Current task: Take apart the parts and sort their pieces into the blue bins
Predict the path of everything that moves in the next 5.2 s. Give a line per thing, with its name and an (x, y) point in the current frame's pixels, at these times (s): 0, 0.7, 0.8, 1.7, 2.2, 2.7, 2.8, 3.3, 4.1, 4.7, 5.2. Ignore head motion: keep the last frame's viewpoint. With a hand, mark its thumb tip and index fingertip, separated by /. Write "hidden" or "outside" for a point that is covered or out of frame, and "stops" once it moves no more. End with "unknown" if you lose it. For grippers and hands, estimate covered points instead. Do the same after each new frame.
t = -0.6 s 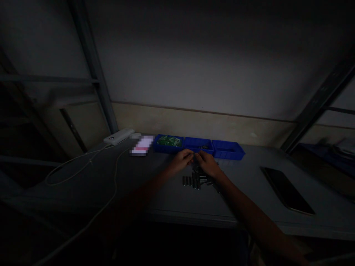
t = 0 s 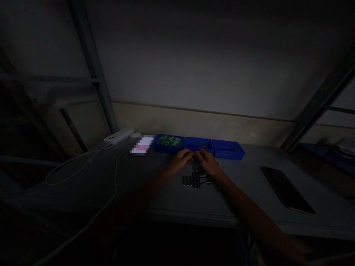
small metal cylindrical part: (194, 154) (208, 148) (207, 148) hidden hidden hidden hidden hidden hidden hidden hidden
small metal cylindrical part: hidden hidden (194, 165) (194, 154) stops
left hand: (194, 152)/(194, 157) (193, 166)/(196, 168) (193, 166)/(195, 167) (193, 157)/(194, 156) (191, 150)/(192, 154) (192, 153)/(193, 154) (192, 154)/(194, 152) (191, 149)/(191, 156) (193, 152)/(192, 158) (192, 151)/(191, 158) (193, 152)/(193, 155)
right hand: (196, 153)/(197, 159) (208, 147)/(210, 147) (208, 147)/(210, 148) (196, 153)/(195, 160) (196, 154)/(195, 158) (195, 153)/(194, 154) (196, 152)/(195, 156) (194, 155)/(194, 156) (195, 155)/(194, 159) (194, 154)/(194, 159) (196, 153)/(197, 160)

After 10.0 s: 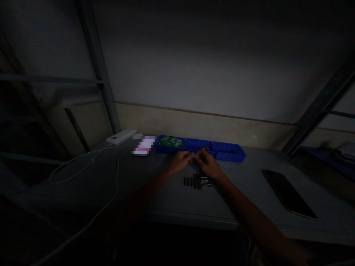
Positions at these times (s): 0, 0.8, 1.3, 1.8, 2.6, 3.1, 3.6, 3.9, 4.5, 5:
small metal cylindrical part: (196, 156) (207, 149) (208, 149) hidden hidden hidden hidden hidden hidden hidden
small metal cylindrical part: hidden hidden hidden (193, 165) (194, 158) (193, 155) stops
left hand: (194, 153)/(193, 160) (199, 168)/(203, 167) (198, 170)/(203, 170) (194, 166)/(192, 166) (191, 159)/(192, 158) (192, 154)/(193, 158) (191, 154)/(192, 153) stops
right hand: (195, 157)/(196, 157) (208, 150)/(208, 150) (209, 151)/(210, 149) (199, 156)/(198, 157) (195, 158)/(195, 163) (196, 158)/(196, 158) (196, 156)/(195, 159) (196, 156)/(195, 160) (196, 159)/(196, 156) (195, 157)/(195, 159)

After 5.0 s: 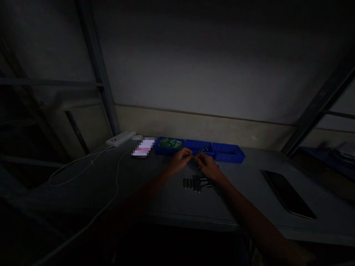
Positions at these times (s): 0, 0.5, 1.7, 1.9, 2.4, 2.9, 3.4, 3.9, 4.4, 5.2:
small metal cylindrical part: (193, 156) (194, 155) (192, 156) (193, 157) (194, 157) (193, 157) (192, 156) (194, 156) (196, 156) (208, 150)
left hand: (191, 156)/(192, 154) (191, 156)/(193, 155) (190, 157)/(191, 154) (191, 157)/(193, 155) (192, 157)/(193, 155) (192, 158)/(193, 154) (191, 159)/(193, 154) (192, 158)/(193, 154) (194, 157)/(195, 155) (198, 168)/(197, 167)
right hand: (195, 158)/(195, 160) (194, 158)/(194, 157) (194, 157)/(194, 159) (195, 157)/(195, 162) (195, 158)/(193, 157) (195, 157)/(195, 162) (194, 158)/(194, 159) (195, 158)/(195, 158) (197, 154)/(199, 162) (210, 150)/(212, 148)

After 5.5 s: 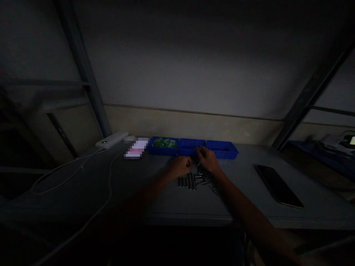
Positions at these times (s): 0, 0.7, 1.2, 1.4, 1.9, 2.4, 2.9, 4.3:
small metal cylindrical part: (191, 163) (190, 157) (191, 158) (191, 158) (192, 159) (192, 158) (190, 157) (190, 156)
left hand: (192, 167)/(192, 166) (190, 159)/(190, 157) (191, 159)/(192, 159) (191, 159)/(191, 159) (190, 160)/(191, 160) (190, 158)/(191, 158) (188, 155)/(188, 160) (188, 157)/(188, 155)
right hand: (198, 152)/(197, 152) (193, 156)/(192, 162) (192, 156)/(192, 161) (192, 156)/(191, 161) (206, 153)/(207, 150) (197, 156)/(197, 150) (190, 162)/(190, 160) (190, 159)/(189, 158)

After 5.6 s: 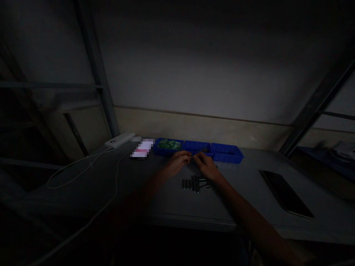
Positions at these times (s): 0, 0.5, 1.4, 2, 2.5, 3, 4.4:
left hand: (190, 158)/(191, 155) (189, 159)/(190, 157) (190, 159)/(191, 158) (191, 157)/(190, 163) (193, 155)/(190, 162) (194, 157)/(191, 159) (190, 166)/(193, 165)
right hand: (194, 157)/(194, 160) (193, 162)/(193, 162) (193, 159)/(192, 163) (194, 160)/(192, 160) (195, 158)/(194, 160) (194, 158)/(195, 163) (200, 158)/(201, 159)

